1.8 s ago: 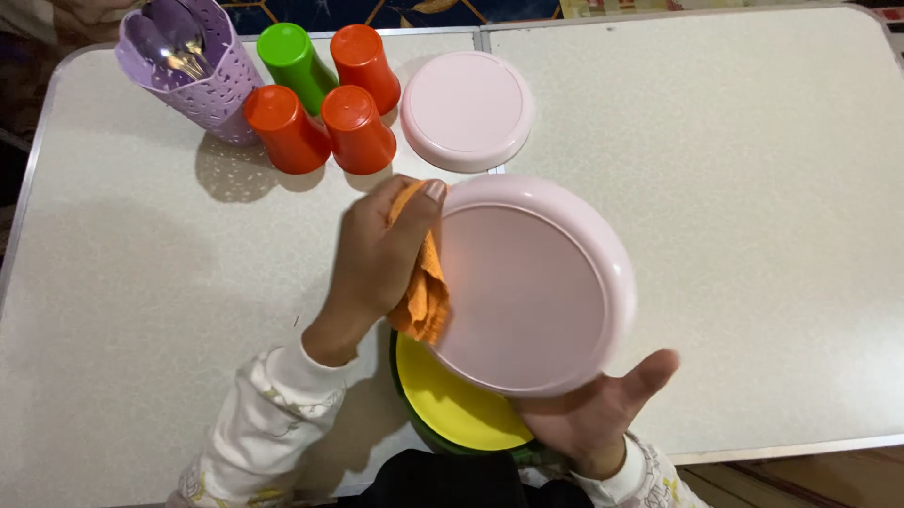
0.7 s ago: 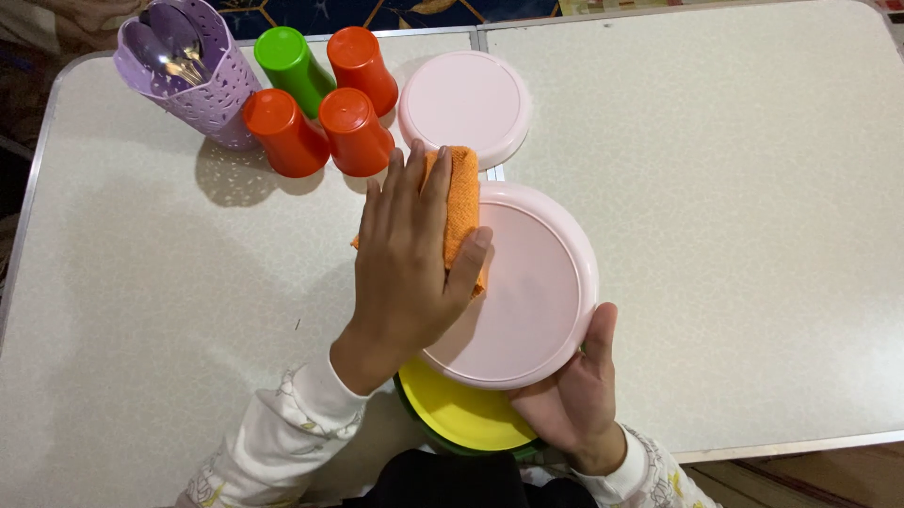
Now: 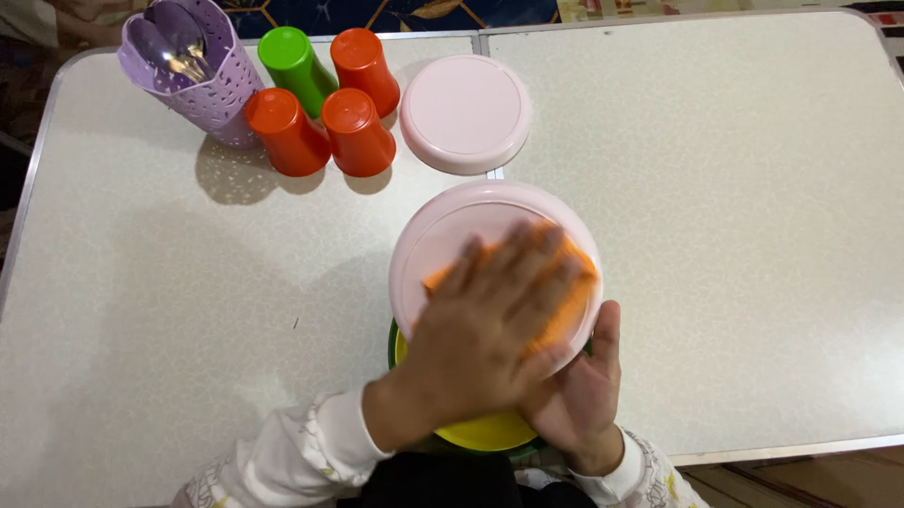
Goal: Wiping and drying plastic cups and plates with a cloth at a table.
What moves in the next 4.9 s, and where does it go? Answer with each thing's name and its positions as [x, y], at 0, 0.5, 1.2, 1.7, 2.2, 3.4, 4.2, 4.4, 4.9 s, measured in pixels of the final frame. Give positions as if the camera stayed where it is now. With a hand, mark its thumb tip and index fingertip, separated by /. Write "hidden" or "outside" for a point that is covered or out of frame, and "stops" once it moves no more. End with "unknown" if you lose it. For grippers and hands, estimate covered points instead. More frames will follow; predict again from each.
pink plastic plate: [496, 282] [512, 275] [608, 228] [548, 87] [491, 86] [473, 92] stops
orange cloth: [531, 286] [498, 255] [474, 201] [420, 206] [415, 203] [418, 198] [412, 193] [373, 156] [514, 287]
yellow plastic plate: [477, 423] [477, 423] [477, 423] [477, 423] [477, 423] [486, 351] [499, 373] [555, 340] [471, 297]
left hand: [569, 357]/[583, 271] [540, 300]/[509, 212] [488, 241]/[486, 183] [410, 183]/[421, 172] [403, 178]/[416, 165] [401, 172]/[416, 165] [396, 169]/[409, 154] [349, 148]/[357, 113] [547, 344]/[553, 260]
right hand: [610, 310]/[539, 274] [622, 307]/[540, 268] [742, 249]/[648, 206] [592, 94]/[586, 86] [533, 89]/[534, 93] outside/[480, 462] [594, 466]/[595, 445] [644, 410]/[625, 401] [593, 320]/[558, 272]

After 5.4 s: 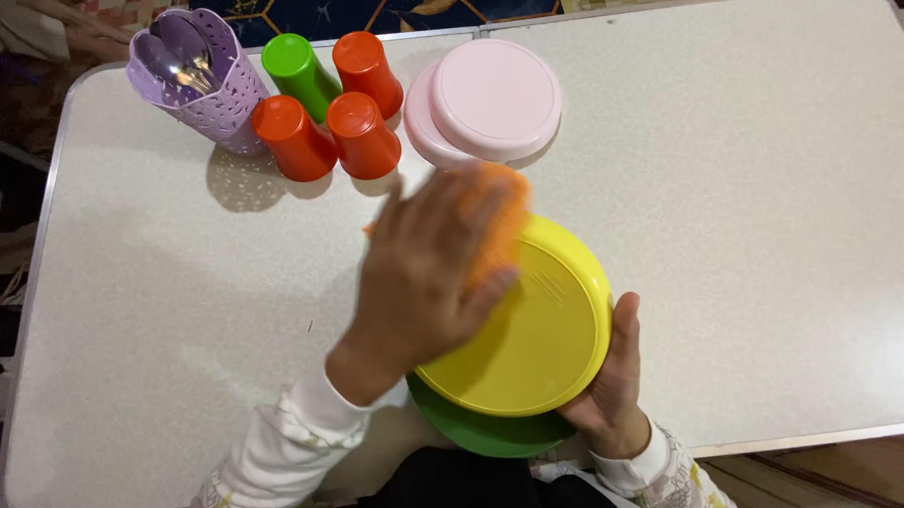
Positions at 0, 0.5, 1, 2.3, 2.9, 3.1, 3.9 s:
orange cloth: [483, 226] [563, 325] [498, 228] [532, 256] [514, 252] [471, 238] [554, 415]
yellow plastic plate: [508, 313] [503, 299] [520, 302] [496, 330] [501, 334] [506, 333] [497, 332]
left hand: [523, 277]/[519, 190] [592, 376]/[613, 307] [525, 289]/[535, 214] [550, 304]/[511, 217] [534, 300]/[505, 216] [486, 260]/[454, 223] [548, 435]/[575, 435]
right hand: [636, 299]/[552, 270] [627, 310]/[577, 281] [637, 286]/[566, 259] [615, 304]/[550, 282] [620, 314]/[546, 293] [627, 324]/[552, 305] [541, 456]/[551, 431]

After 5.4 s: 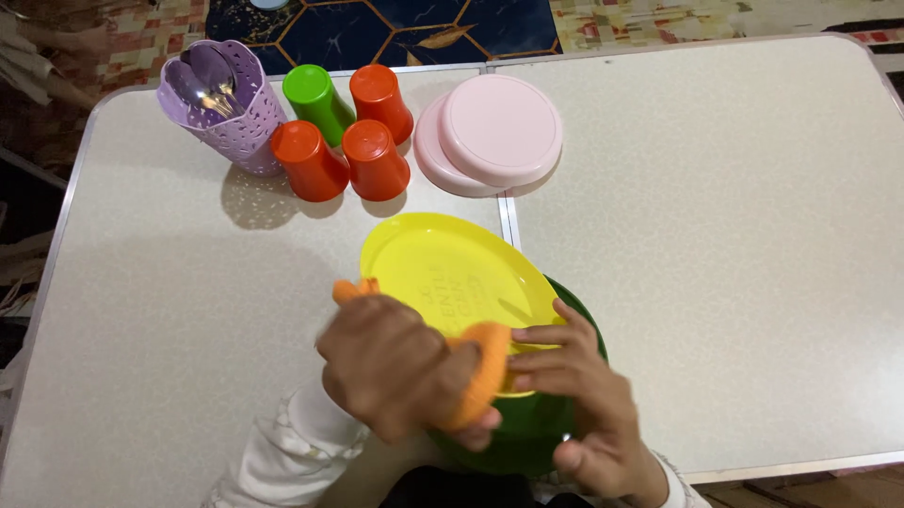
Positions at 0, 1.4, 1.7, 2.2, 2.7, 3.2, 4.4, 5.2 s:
orange cloth: [466, 367] [421, 325] [510, 428] [454, 357] [442, 279] [532, 301] [542, 320] [562, 338]
yellow plastic plate: [460, 301] [463, 307] [477, 333] [498, 377] [560, 296] [541, 281] [510, 295] [502, 304]
left hand: [490, 403]/[461, 333] [394, 313]/[416, 272] [544, 480]/[507, 415] [462, 385]/[458, 333] [435, 240]/[472, 233] [573, 353]/[594, 292] [578, 376]/[626, 331] [591, 390]/[633, 349]
right hand: [564, 440]/[526, 382] [620, 407]/[560, 339] [490, 409]/[508, 346] [537, 424]/[522, 411] [624, 360]/[597, 308] [668, 334]/[581, 286] [631, 319]/[555, 289] [603, 338]/[560, 311]

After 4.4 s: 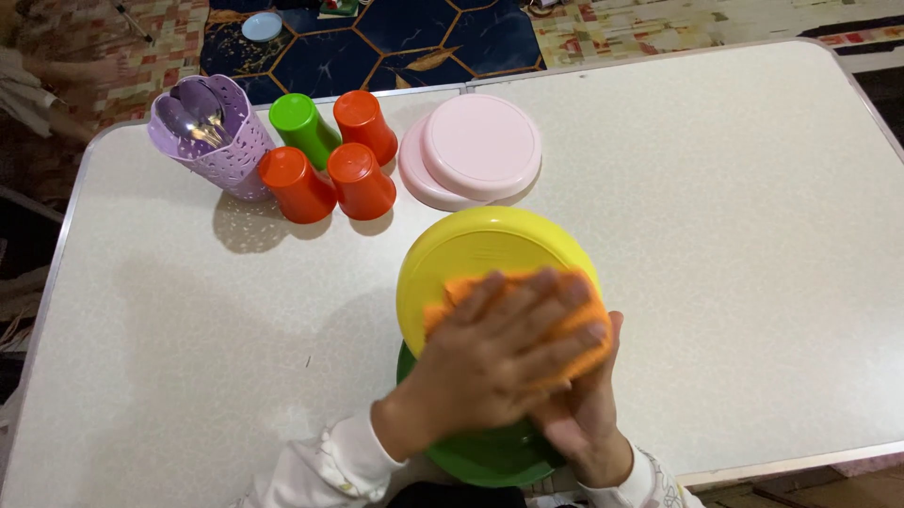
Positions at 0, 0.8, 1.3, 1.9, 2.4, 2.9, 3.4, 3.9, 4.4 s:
orange cloth: [525, 322] [547, 338] [464, 250] [532, 322] [452, 254] [541, 330] [447, 258] [537, 331] [563, 347]
yellow plastic plate: [499, 299] [493, 309] [484, 321] [482, 321] [484, 327] [490, 316] [497, 318] [488, 315] [499, 337]
left hand: [563, 375]/[607, 328] [578, 388]/[615, 346] [489, 279]/[476, 208] [569, 380]/[600, 328] [492, 274]/[459, 206] [570, 390]/[607, 333] [497, 284]/[467, 212] [606, 433]/[584, 306] [429, 314]/[343, 250]
right hand: [618, 318]/[543, 292] [593, 338]/[551, 314] [597, 310]/[522, 291] [592, 330]/[540, 305] [594, 316]/[520, 298] [598, 325]/[545, 299] [607, 316]/[535, 294] [630, 330]/[544, 287] [612, 321]/[572, 293]

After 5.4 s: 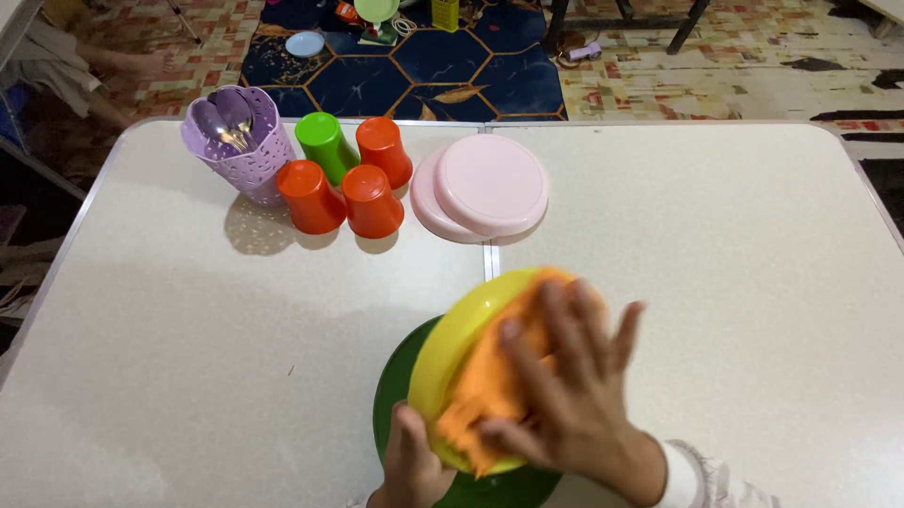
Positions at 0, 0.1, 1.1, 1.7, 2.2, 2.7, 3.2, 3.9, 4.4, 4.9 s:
orange cloth: [508, 367] [571, 323] [644, 346] [568, 379] [622, 361] [598, 356] [619, 389] [621, 373] [585, 335] [514, 362]
yellow plastic plate: [494, 367] [497, 379] [539, 396] [498, 354] [536, 408] [527, 413] [530, 365] [508, 379] [494, 347] [473, 333]
left hand: [389, 404]/[466, 357] [400, 433]/[471, 373] [546, 489]/[553, 466] [520, 447]/[519, 419] [534, 499]/[538, 479] [499, 486]/[495, 470] [521, 436]/[497, 394] [437, 431]/[406, 410] [414, 415]/[458, 361] [382, 409]/[444, 332]
right hand: [485, 420]/[506, 321] [540, 365]/[573, 275] [600, 352]/[569, 284] outside/[529, 425] [653, 336]/[592, 348] [638, 308]/[585, 340] [561, 481]/[588, 415] [663, 309]/[605, 344] [616, 273]/[585, 283] [475, 423]/[482, 344]

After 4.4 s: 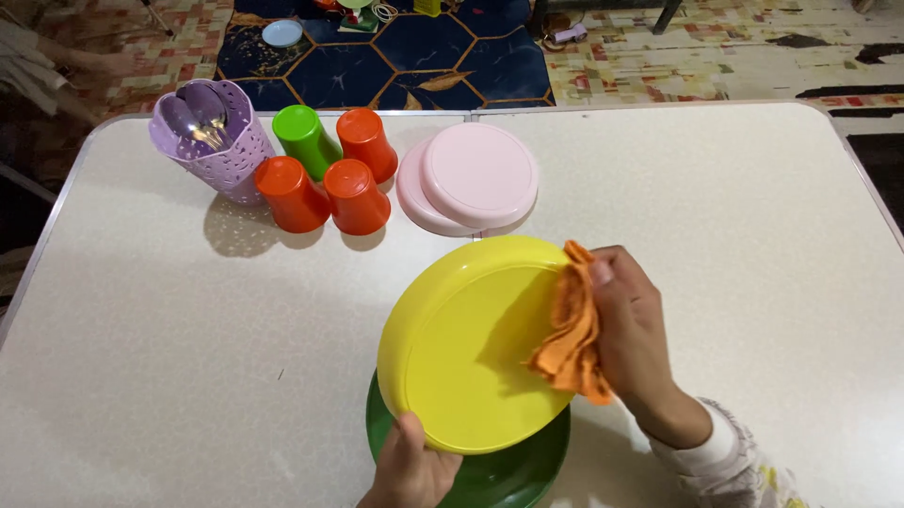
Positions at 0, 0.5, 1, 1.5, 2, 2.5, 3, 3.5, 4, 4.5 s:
orange cloth: [573, 327] [502, 359] [530, 344] [504, 342] [504, 383] [571, 362] [589, 331] [531, 354] [625, 369] [607, 393]
yellow plastic plate: [483, 344] [460, 331] [518, 401] [442, 330] [480, 334] [491, 360] [508, 385] [456, 342] [538, 433] [530, 399]
left hand: [404, 417]/[448, 359] [369, 414]/[432, 330] [458, 466]/[507, 405] [339, 406]/[399, 315] [366, 375]/[443, 348] [366, 364]/[448, 329] [379, 370]/[443, 344] [343, 365]/[410, 322] [511, 478]/[508, 442] [513, 482]/[524, 443]
right hand: [602, 264]/[572, 276] [464, 423]/[469, 342] [510, 386]/[506, 309] [506, 353]/[504, 276] [470, 437]/[446, 414] [592, 421]/[550, 362] [595, 298]/[534, 278] [541, 349]/[535, 273] [666, 344]/[585, 321] [564, 457]/[567, 412]

